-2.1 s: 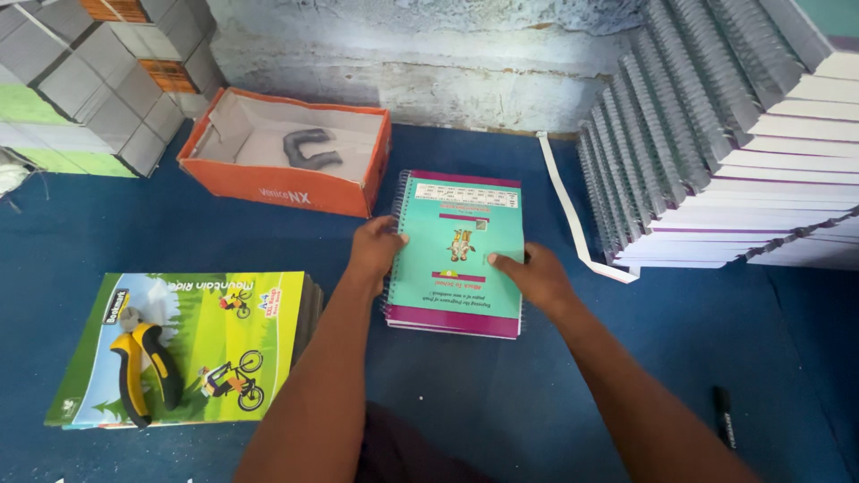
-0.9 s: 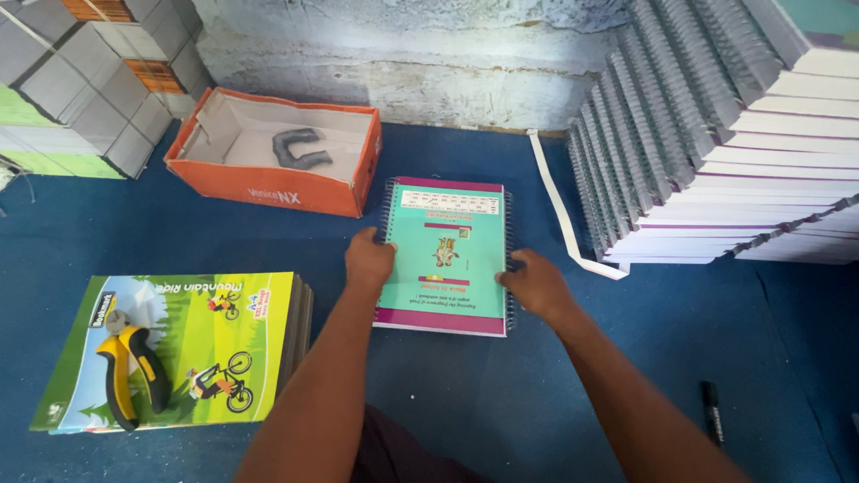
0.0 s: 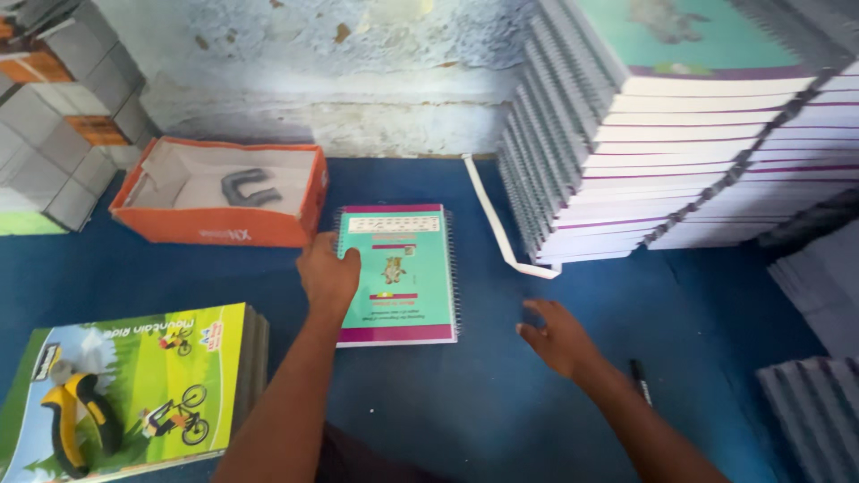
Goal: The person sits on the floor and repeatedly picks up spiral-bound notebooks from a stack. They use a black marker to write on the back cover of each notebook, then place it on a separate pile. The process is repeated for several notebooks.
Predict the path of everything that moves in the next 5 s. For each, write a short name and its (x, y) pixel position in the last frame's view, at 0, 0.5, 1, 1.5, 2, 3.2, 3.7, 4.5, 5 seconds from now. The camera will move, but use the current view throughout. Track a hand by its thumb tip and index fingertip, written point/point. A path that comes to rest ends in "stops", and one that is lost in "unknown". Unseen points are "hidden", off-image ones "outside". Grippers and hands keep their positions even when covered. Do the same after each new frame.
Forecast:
teal spiral notebook: (678, 27) (678, 27) (678, 27) (677, 13) (677, 18) (737, 43) (762, 57) (809, 230) (810, 358)
left hand: (351, 250)/(334, 235) (411, 275)/(402, 249) (440, 282)/(435, 252) (470, 288)/(476, 264) (468, 288)/(471, 263) (467, 283)/(469, 257) (469, 284)/(470, 258) (704, 310)/(749, 225) (824, 403)/outside
right hand: (519, 327)/(526, 301) (646, 284)/(646, 271) outside/(839, 111) (843, 52)/(813, 82) (815, 52)/(825, 77) (827, 84)/(793, 110) (835, 93)/(798, 101) outside outside

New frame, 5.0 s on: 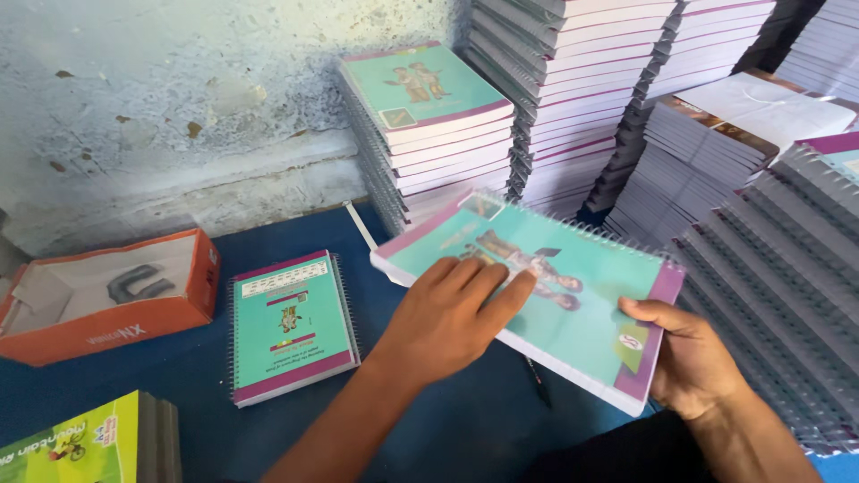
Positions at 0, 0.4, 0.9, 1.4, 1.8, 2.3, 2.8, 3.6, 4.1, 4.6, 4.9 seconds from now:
teal spiral notebook: (534, 288) (497, 317) (467, 304) (441, 335) (444, 354) stops
black marker: (538, 382) (538, 382) (538, 382) (538, 382) (536, 379) (534, 375) (531, 371) (563, 334) (535, 387) (513, 392) (508, 392)
left hand: (495, 311)/(529, 273) (482, 345)/(503, 323) (434, 317)/(426, 285) (412, 327)/(403, 306) (406, 349)/(411, 334) (408, 355)/(401, 332) (407, 363)/(391, 335) (399, 361)/(382, 340) (420, 364)/(391, 336) (429, 376)/(395, 338) (429, 376)/(394, 338)
right hand: (629, 302)/(601, 294) (587, 295)/(562, 310) (566, 289)/(550, 305) (490, 340)/(490, 323) (485, 357)/(493, 340) (489, 363)/(508, 338) (523, 362)/(538, 359) (544, 337)/(545, 343) (512, 368)/(509, 371) (484, 387)/(483, 392) (480, 392)/(480, 395)

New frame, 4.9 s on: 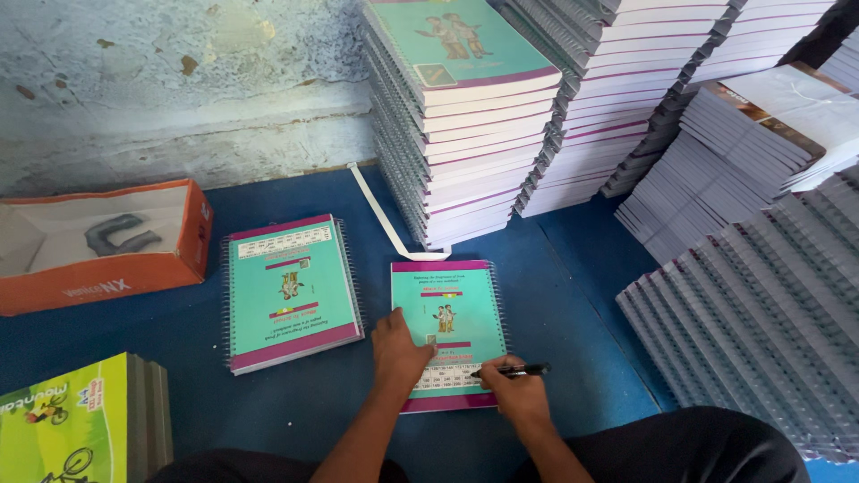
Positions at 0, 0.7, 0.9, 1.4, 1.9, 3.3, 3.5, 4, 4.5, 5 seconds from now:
black marker: (511, 370) (509, 371) (509, 372) (506, 374) (531, 355) (549, 322) stops
right hand: (485, 369)/(484, 372) (484, 369)/(483, 370) (484, 370)/(482, 371) (481, 371)/(480, 372) (503, 352)/(504, 343) (507, 325)/(516, 338) (498, 327)/(509, 337) (494, 319)/(497, 333) (488, 325)/(489, 329) (482, 317)/(483, 304)

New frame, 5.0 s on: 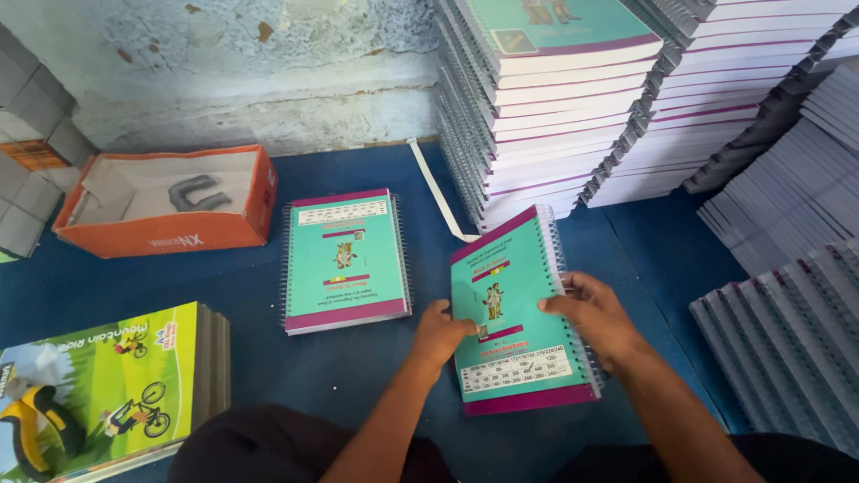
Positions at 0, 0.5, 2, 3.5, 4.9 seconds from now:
teal spiral notebook: (517, 311) (503, 292) (327, 244) (325, 246) (353, 254)
left hand: (479, 325)/(453, 301) (463, 318)/(462, 313) (290, 256)/(289, 247) (278, 262)/(273, 253) (438, 129)/(428, 131)
right hand: (541, 304)/(543, 290) (536, 284)/(538, 263) (381, 244)/(386, 229) (386, 251)/(410, 229) (513, 303)/(520, 277)

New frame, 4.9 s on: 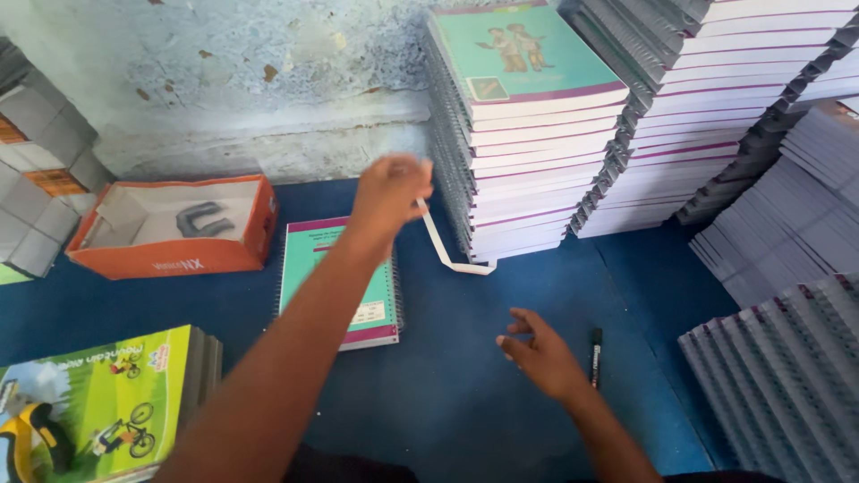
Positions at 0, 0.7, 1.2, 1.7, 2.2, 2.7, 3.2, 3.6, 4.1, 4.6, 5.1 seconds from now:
teal spiral notebook: (521, 54) (525, 53) (517, 69) (519, 92) (509, 117) (503, 131) (546, 128) (604, 235) (550, 324) (522, 349) (513, 357)
left hand: (427, 170)/(420, 170) (476, 77)/(462, 88) (471, 105)/(464, 116) (480, 135)/(476, 147) (478, 162)/(474, 178) (431, 150)/(474, 182) (523, 239)/(546, 261) (552, 285)/(576, 274) (496, 347)/(495, 314) (485, 341)/(474, 319) (482, 341)/(475, 323)
right hand: (502, 339)/(512, 312) (500, 332)/(517, 302) (504, 334)/(520, 300) (545, 279)/(566, 237) (547, 196)/(522, 140) (568, 200)/(532, 135) (650, 224)/(633, 147) (673, 316)/(687, 282) (590, 395)/(598, 366) (538, 401)/(535, 389) (523, 399)/(520, 394)

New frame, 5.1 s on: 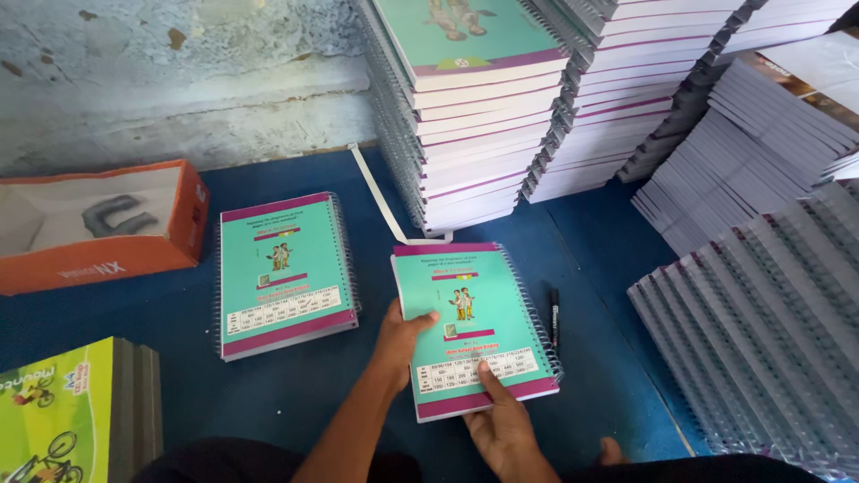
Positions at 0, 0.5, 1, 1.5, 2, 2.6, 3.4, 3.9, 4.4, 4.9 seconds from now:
black marker: (554, 322) (554, 322) (554, 322) (554, 322) (551, 324) (532, 333) (523, 363) (520, 364) (521, 364) (528, 357)
left hand: (437, 314)/(429, 297) (426, 319)/(425, 304) (427, 321)/(413, 309) (425, 321)/(412, 304) (424, 321)/(408, 308) stops
right hand: (483, 365)/(480, 361) (461, 388)/(457, 400) (491, 376)/(500, 392) (556, 327)/(577, 343) (543, 335)/(559, 348) (519, 345)/(520, 345) (500, 365)/(490, 364) (495, 368)/(488, 366) (497, 370)/(489, 366) (501, 355)/(493, 354)

